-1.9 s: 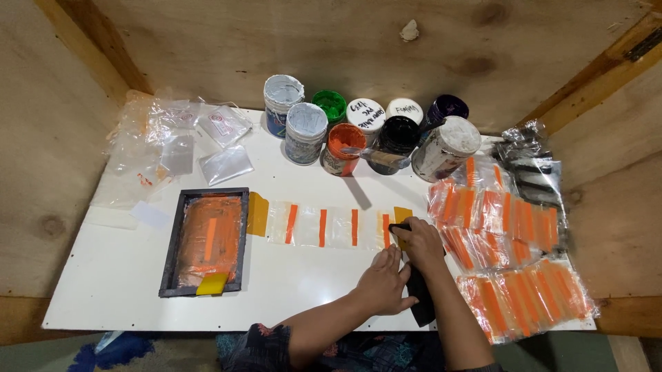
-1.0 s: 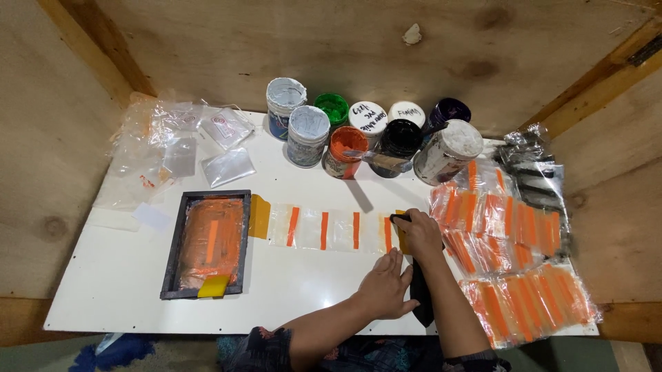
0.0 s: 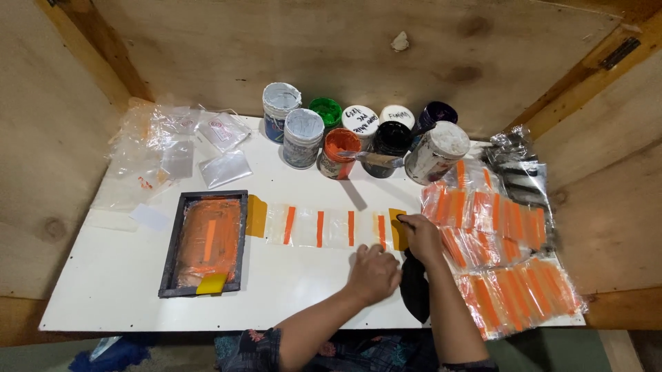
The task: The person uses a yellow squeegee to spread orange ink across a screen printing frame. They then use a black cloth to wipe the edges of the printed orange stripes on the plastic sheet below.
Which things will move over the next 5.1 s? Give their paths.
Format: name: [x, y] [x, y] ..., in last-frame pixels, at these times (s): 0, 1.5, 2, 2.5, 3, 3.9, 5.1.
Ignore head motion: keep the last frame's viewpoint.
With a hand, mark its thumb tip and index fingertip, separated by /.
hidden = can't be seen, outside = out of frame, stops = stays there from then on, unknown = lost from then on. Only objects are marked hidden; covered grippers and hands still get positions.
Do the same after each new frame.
black cloth: [414, 281] [412, 278] [411, 277] [411, 280] [421, 303] [393, 291] [365, 297]
left hand: [399, 271]/[396, 267] [386, 208]/[370, 199] [385, 212]/[368, 198] [383, 212]/[367, 197] [384, 213]/[367, 198] [368, 263]/[368, 264] [377, 244]/[377, 242]
right hand: [402, 223]/[397, 218] [403, 222]/[390, 218] [398, 220]/[383, 219] [398, 225]/[385, 226] [398, 248]/[389, 251] [382, 276]/[382, 265] [371, 265]/[375, 256]

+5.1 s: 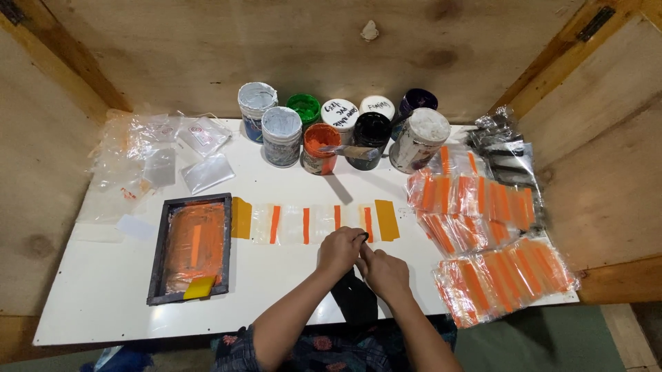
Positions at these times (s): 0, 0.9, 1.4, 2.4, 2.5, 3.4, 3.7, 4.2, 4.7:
black cloth: [354, 291] [352, 276] [352, 275] [353, 276] [353, 276] [354, 276] [354, 275] [353, 271] [402, 273]
left hand: [363, 238]/[364, 235] [352, 214]/[356, 210] [347, 224]/[350, 237] [351, 224]/[351, 231] [351, 223]/[351, 230] [349, 213]/[351, 217] [351, 202]/[351, 206] [358, 201]/[360, 210] [372, 253]/[371, 243]
right hand: [357, 259]/[363, 250] [361, 254]/[362, 256] [346, 260]/[354, 243] [335, 264]/[356, 241] [335, 263]/[355, 246] [339, 261]/[356, 241] [343, 259]/[356, 243] [360, 258]/[360, 236] [432, 255]/[432, 262]

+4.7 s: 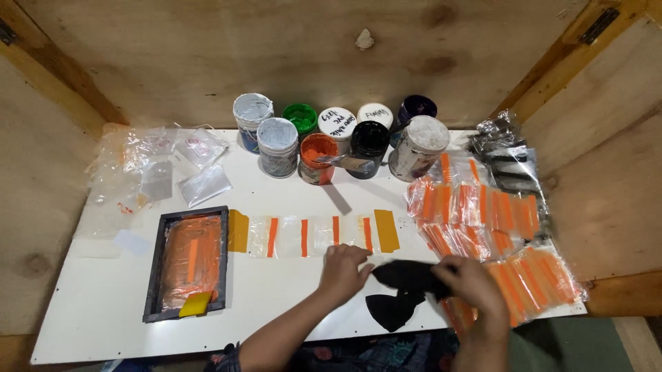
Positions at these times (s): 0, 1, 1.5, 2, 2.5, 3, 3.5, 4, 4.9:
black cloth: [403, 287] [407, 280] [397, 290] [395, 291] [396, 283] [399, 271] [387, 298] [368, 276] [363, 296]
left hand: [372, 266]/[371, 256] [405, 286]/[390, 253] [404, 284]/[385, 260] [404, 287]/[383, 263] [403, 291]/[386, 258] [400, 286]/[386, 255] [347, 234]/[357, 232] [351, 283]/[347, 265] [358, 281]/[360, 280]
right hand: [434, 269]/[434, 276] [384, 227]/[373, 219] [377, 262]/[374, 257] [367, 262]/[368, 252] [379, 240]/[368, 235] [381, 220]/[372, 215] [375, 266]/[370, 258] [358, 246]/[357, 246] [369, 285]/[367, 285]

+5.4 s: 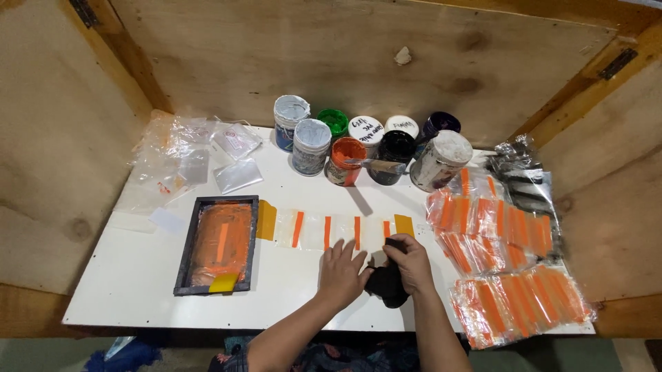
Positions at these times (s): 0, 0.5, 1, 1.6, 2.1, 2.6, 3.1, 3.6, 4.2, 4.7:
black cloth: [388, 279] [382, 279] [381, 278] [383, 282] [382, 279] [381, 279] [381, 278] [380, 274] [382, 265] [377, 267]
left hand: [371, 270]/[364, 253] [377, 272]/[366, 244] [376, 270]/[365, 242] [379, 273]/[366, 247] [376, 272]/[366, 247] [372, 272]/[363, 248] [375, 270]/[364, 245] [374, 269]/[364, 245] [374, 267]/[367, 246] [355, 212]/[354, 212]
right hand: [384, 247]/[389, 239] [371, 242]/[370, 234] [371, 240]/[369, 236] [371, 241]/[365, 236] [375, 242]/[365, 237] [373, 250]/[362, 247] [375, 247]/[363, 242] [374, 241]/[367, 231] [374, 205]/[379, 214] [364, 224]/[370, 229]

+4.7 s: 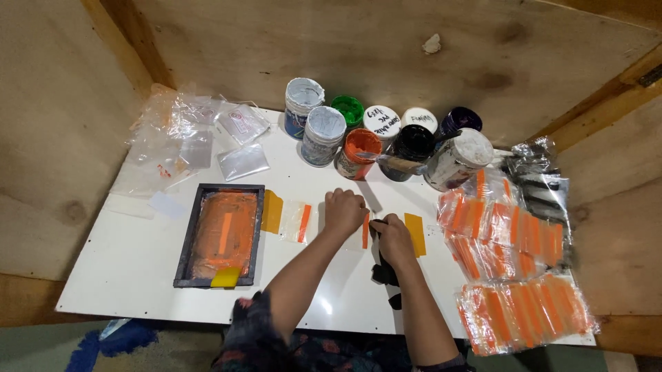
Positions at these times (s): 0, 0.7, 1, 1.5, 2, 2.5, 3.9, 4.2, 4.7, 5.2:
black cloth: [384, 269] [384, 269] [384, 273] [387, 277] [384, 269] [385, 272] [362, 285] [365, 292] [353, 290] [351, 281]
left hand: [362, 208]/[362, 208] [374, 215]/[363, 199] [373, 214]/[362, 197] [374, 215]/[363, 198] [370, 210]/[363, 193] [370, 212]/[363, 193] [342, 244]/[338, 260] [345, 255]/[334, 271] [335, 234]/[339, 226] [350, 221]/[351, 218]
right hand: [374, 224]/[379, 228] [373, 222]/[378, 231] [380, 241]/[376, 240] [384, 245]/[376, 247] [374, 217]/[377, 227] [381, 235]/[374, 240] [347, 286]/[347, 273] [346, 285]/[355, 263] [351, 274]/[348, 265] [347, 262]/[353, 236]

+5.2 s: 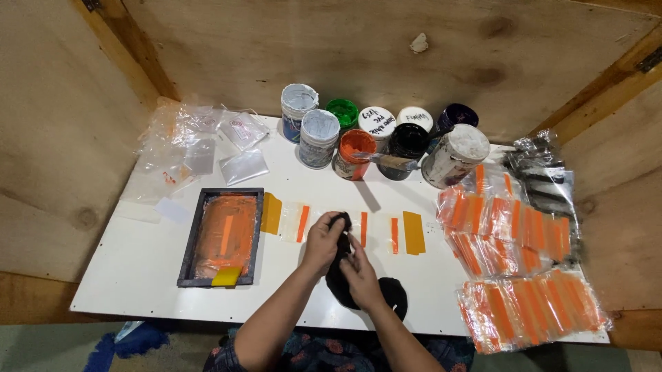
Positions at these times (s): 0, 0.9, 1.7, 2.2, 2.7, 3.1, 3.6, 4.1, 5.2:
black cloth: [346, 279] [356, 280] [364, 281] [363, 281] [363, 280] [360, 278] [360, 278] [360, 282] [378, 309]
left hand: [343, 219]/[345, 217] [350, 221]/[355, 209] [353, 220]/[361, 229] [345, 225]/[349, 234] [346, 220]/[350, 222] [348, 215]/[352, 214] [348, 209]/[351, 209] [348, 222]/[351, 228] [376, 296]/[380, 272]
right hand: [342, 260]/[348, 234] [346, 263]/[352, 248] [342, 267]/[349, 257] [342, 268]/[350, 256] [342, 267]/[349, 257] [342, 266]/[350, 259] [344, 265]/[350, 258] [344, 273]/[348, 264] [380, 286]/[377, 273]

